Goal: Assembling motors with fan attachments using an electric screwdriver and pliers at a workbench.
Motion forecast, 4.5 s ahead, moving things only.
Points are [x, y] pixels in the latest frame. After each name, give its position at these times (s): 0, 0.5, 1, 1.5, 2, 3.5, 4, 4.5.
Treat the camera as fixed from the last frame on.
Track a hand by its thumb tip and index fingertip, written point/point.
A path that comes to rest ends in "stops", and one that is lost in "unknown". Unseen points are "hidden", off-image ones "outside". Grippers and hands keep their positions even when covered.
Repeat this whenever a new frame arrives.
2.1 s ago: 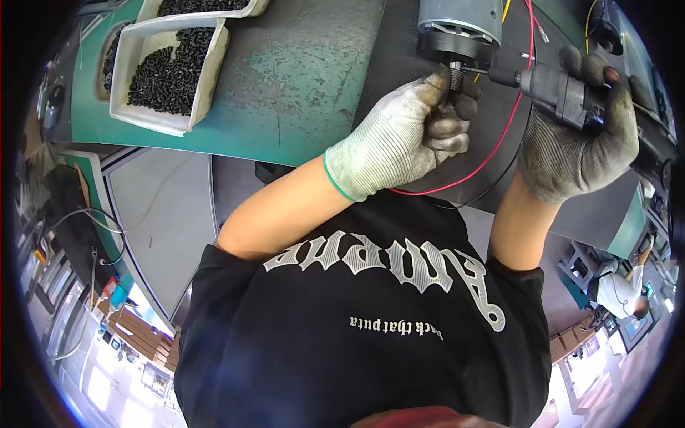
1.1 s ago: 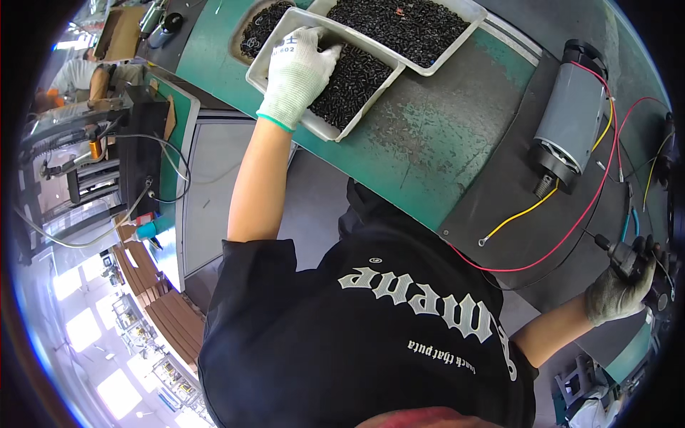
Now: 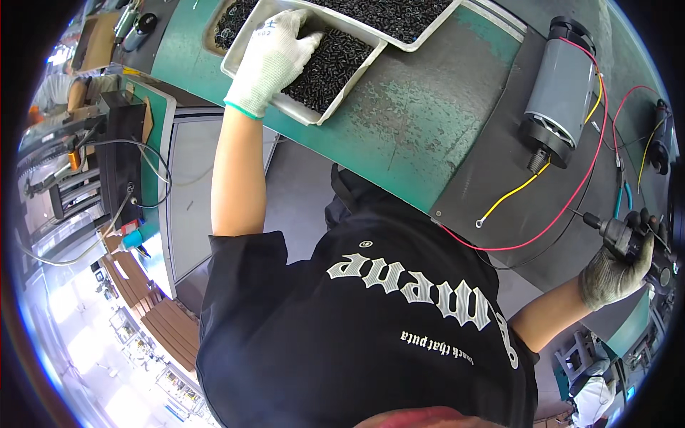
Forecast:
electric screwdriver: [634, 244] [643, 276] [629, 284] [620, 259] [626, 221] hidden hidden hidden
blue-handled pliers: [623, 189] [623, 189] [623, 189] [623, 189] hidden [629, 193] [637, 214] [634, 213]
grey motor with fan: [561, 91] [561, 91] [561, 91] [561, 91] [561, 116] [569, 91] stops
left hand: [315, 34]/[311, 19] [505, 187]/[514, 173] [544, 189]/[551, 206] [530, 185]/[529, 214] [541, 162]/[544, 187] [209, 19]/[204, 18] [228, 11]/[224, 8] [218, 14]/[217, 10]

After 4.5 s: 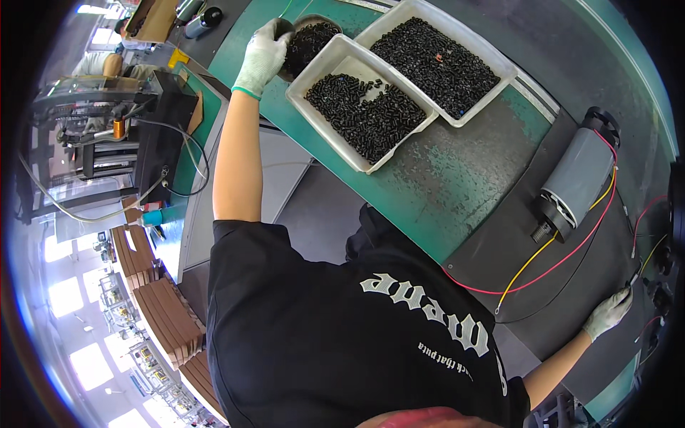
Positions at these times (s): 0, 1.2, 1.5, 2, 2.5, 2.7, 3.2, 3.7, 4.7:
blue-handled pliers: [629, 285] [599, 282] [596, 283] [595, 281] [638, 193] [623, 184] [632, 314] [630, 341] [630, 317]
grey motor with fan: [578, 174] [578, 174] [578, 174] [578, 174] [577, 164] [570, 163] [604, 272] [603, 291] [612, 300]
left hand: [287, 34]/[286, 29] [575, 260]/[583, 248] [595, 238]/[604, 218] [580, 275]/[592, 269] [615, 127]/[590, 98] [620, 134]/[580, 107] [571, 316]/[647, 236] [567, 337]/[621, 305] [563, 333]/[615, 301]
right hand: [625, 290]/[630, 287] [594, 292]/[625, 255] [589, 293]/[622, 260] [589, 292]/[621, 260] [629, 199]/[630, 186] [615, 189]/[616, 179] [622, 337]/[646, 287] unknown

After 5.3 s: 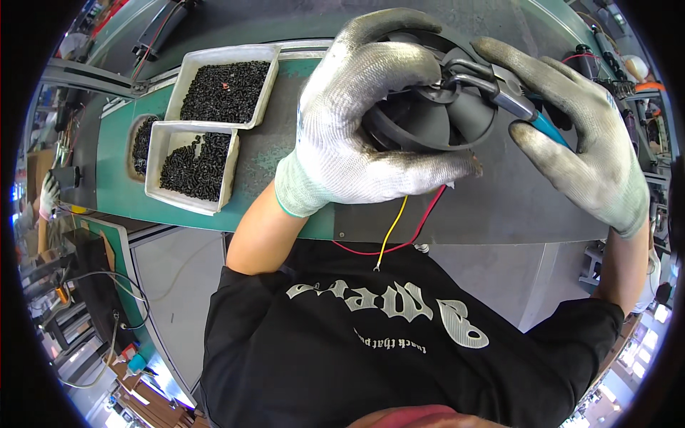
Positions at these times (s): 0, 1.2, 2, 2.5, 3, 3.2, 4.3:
blue-handled pliers: [519, 102] [531, 120] [495, 111] stops
grey motor with fan: [432, 98] [435, 129] [430, 152] [424, 5] [490, 5] stops
grey motor with fan: [161, 27] [161, 27] [161, 27] [161, 27] [161, 27] [167, 21] [395, 35]
left hand: [462, 191]/[457, 91] [445, 227]/[456, 132] [446, 236]/[467, 140] [401, 204]/[389, 142] [134, 199]/[124, 199] [139, 191]/[129, 189] [309, 182]/[293, 133]
right hand: [538, 144]/[501, 53] [517, 141]/[490, 37] [385, 231]/[405, 154] outside/[428, 12] [138, 54]/[153, 49] [148, 46]/[166, 49] [440, 81]/[455, 101]

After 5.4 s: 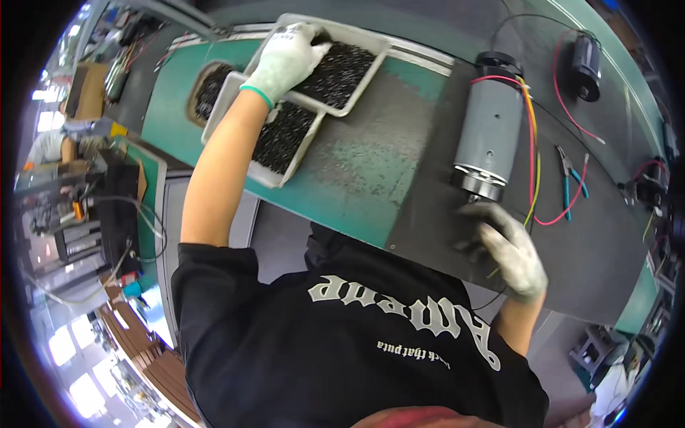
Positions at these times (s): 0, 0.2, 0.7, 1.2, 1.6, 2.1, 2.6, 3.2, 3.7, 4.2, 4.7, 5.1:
electric screwdriver: [648, 190] [648, 190] [656, 187] [600, 282] [621, 266] [617, 257] [568, 256] [559, 235] [535, 234] [541, 230] [590, 253] [588, 250]
grey motor with fan: [490, 126] [490, 126] [490, 126] [490, 126] [490, 126] [490, 126] [490, 126] [490, 126] [485, 161] [480, 142] [484, 138] [484, 138]
left hand: [324, 43]/[316, 33] [323, 38]/[314, 31] [330, 37]/[319, 33] [344, 56]/[360, 87] [448, 164]/[474, 158] [463, 163]/[483, 166] [480, 202]/[485, 226] [460, 202]/[476, 213] [471, 199]/[484, 215] [474, 207]/[465, 206] [268, 102]/[260, 96] [257, 100]/[246, 94]
right hand: [490, 226]/[476, 218] [629, 259]/[622, 237] [643, 174]/[645, 158] [639, 273]/[660, 233] [656, 284]/[671, 224] [643, 270]/[659, 223] [613, 274]/[630, 240] [611, 202]/[613, 183] [590, 226]/[586, 194] [589, 209]/[608, 194] [613, 243]/[619, 225] [610, 241]/[615, 223]

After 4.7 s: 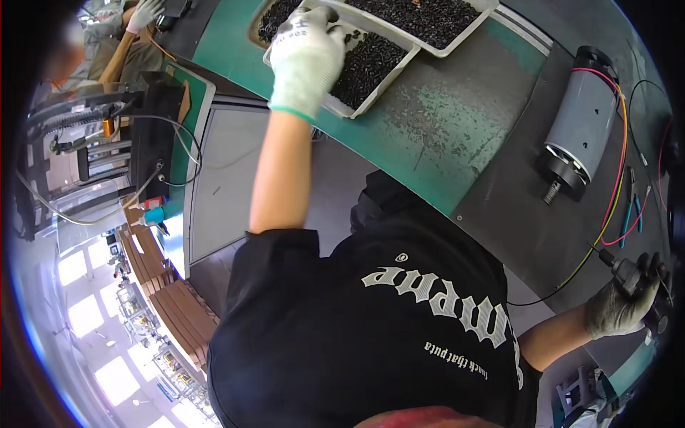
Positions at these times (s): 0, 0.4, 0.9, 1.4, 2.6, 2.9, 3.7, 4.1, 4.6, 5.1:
electric screwdriver: [640, 287] [637, 285] [644, 307] [624, 297] [650, 235] hidden hidden hidden hidden hidden
blue-handled pliers: [633, 203] [633, 203] [633, 203] [633, 203] [633, 203] [633, 203] hidden hidden [656, 222] [653, 220]
left hand: [351, 34]/[342, 27] [335, 32]/[323, 24] [549, 177]/[560, 207] [556, 222]/[539, 253] [551, 191]/[548, 209] [544, 202]/[532, 189] [263, 12]/[258, 9] [272, 11]/[267, 11] outside [602, 147]/[600, 95]

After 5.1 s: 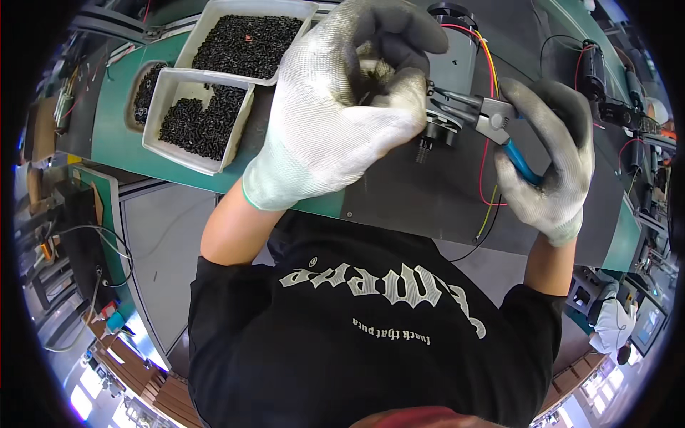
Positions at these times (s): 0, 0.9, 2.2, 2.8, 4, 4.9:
blue-handled pliers: [500, 128] [506, 78] [575, 127] [601, 181] hidden hidden
grey motor with fan: [452, 70] [438, 80] [492, 170] [530, 124] [524, 5] [524, 5]
left hand: [424, 90]/[410, 42] [468, 22]/[426, 14] [471, 214]/[516, 141] [540, 185]/[594, 93] [132, 131]/[121, 131] [106, 138]/[105, 132]
right hand: [507, 154]/[515, 88] [495, 85]/[487, 80] [568, 135]/[584, 115] [474, 165]/[464, 126] outside outside

